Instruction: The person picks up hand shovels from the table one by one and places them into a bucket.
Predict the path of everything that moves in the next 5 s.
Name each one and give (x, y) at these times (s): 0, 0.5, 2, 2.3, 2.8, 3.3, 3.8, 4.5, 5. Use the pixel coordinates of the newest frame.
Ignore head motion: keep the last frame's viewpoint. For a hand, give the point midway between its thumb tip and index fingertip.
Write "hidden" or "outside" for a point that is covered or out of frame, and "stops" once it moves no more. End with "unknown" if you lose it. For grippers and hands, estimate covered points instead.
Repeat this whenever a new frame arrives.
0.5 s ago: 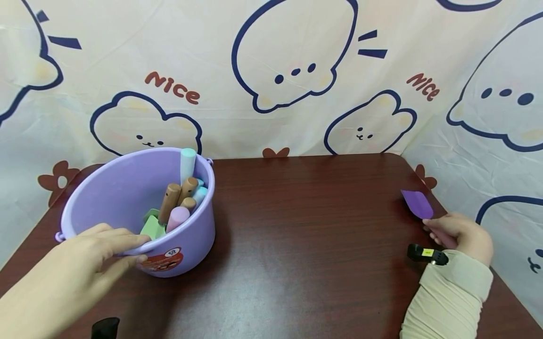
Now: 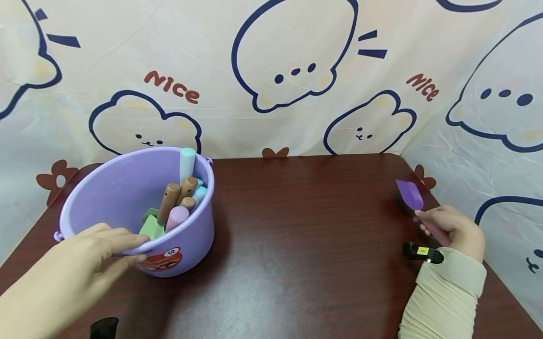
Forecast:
purple hand shovel with pink handle: (417, 206) (414, 196) (382, 175) (373, 174) (359, 173) (344, 170) (323, 170) (301, 164) (282, 165)
right hand: (407, 219) (403, 207) (373, 184) (365, 183) (352, 182) (340, 182) (321, 184) (303, 178) (286, 179)

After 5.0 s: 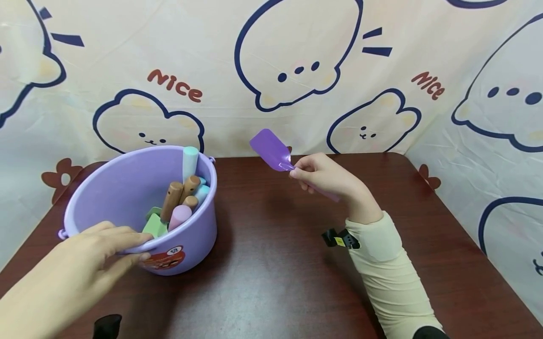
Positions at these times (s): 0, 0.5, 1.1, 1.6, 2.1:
purple hand shovel with pink handle: (284, 165) (270, 163) (249, 158) (226, 158) (204, 154)
right hand: (289, 178) (275, 177) (258, 173) (235, 171) (215, 165)

